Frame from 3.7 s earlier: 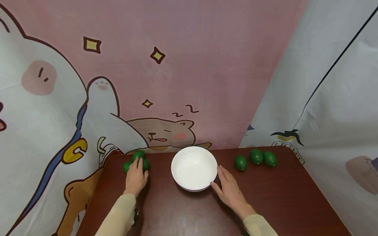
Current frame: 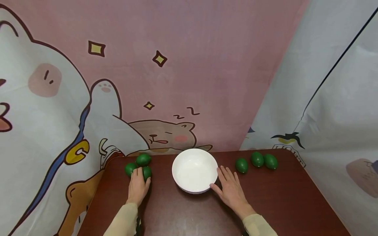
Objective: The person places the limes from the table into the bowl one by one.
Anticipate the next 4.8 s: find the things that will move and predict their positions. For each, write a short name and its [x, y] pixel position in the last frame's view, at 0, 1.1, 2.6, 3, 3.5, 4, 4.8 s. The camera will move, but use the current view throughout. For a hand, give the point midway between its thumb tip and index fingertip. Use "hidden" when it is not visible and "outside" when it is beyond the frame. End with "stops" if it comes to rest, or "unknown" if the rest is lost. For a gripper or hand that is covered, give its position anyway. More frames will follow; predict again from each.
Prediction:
green lime: [146, 173] [149, 173] [157, 171] [160, 171] [164, 170] [169, 170] [178, 171]
left hand: [150, 172] [153, 173] [162, 171] [165, 171] [168, 170] [174, 170] [183, 172]

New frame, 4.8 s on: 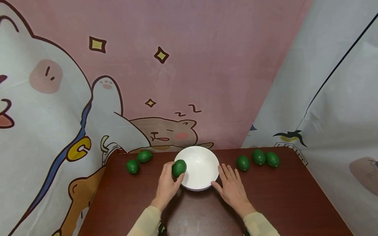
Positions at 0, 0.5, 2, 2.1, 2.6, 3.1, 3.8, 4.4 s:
green lime: [179, 168] [183, 169] [197, 163] [198, 163] [200, 165] [203, 169] [204, 170] [201, 168]
left hand: [184, 169] [189, 170] [201, 162] [202, 162] [205, 164] [208, 170] [208, 169] [204, 166]

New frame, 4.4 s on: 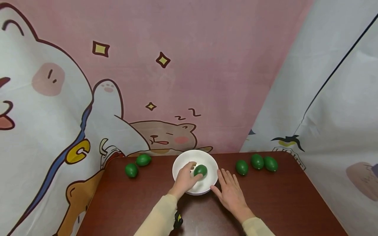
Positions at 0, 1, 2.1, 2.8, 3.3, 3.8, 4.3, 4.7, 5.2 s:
left hand: [203, 169] [189, 171] [168, 172] [157, 173] [150, 173] [144, 171] [138, 170] [136, 168] [133, 169]

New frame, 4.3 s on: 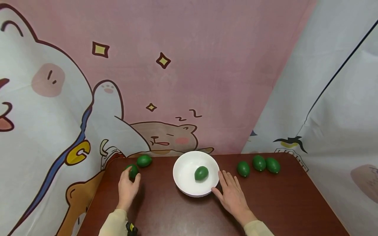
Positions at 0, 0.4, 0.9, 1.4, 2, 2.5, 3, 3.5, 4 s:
green lime: [132, 172] [132, 171] [132, 171] [132, 170] [134, 171] [135, 172] [136, 173] [137, 174] [139, 176]
left hand: [139, 171] [136, 170] [133, 170] [135, 168] [137, 170] [139, 171] [141, 173] [142, 174] [145, 176]

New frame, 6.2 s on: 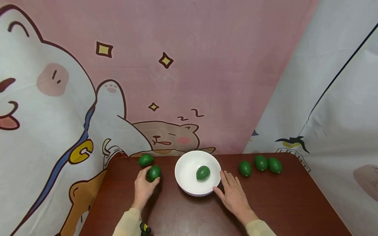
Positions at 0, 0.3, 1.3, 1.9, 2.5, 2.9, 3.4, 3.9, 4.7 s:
green lime: [154, 173] [157, 172] [164, 169] [168, 168] [173, 169] [176, 169] [182, 170] [187, 172] [194, 175]
left hand: [159, 173] [161, 171] [169, 169] [173, 169] [178, 169] [181, 169] [187, 170] [192, 171] [199, 175]

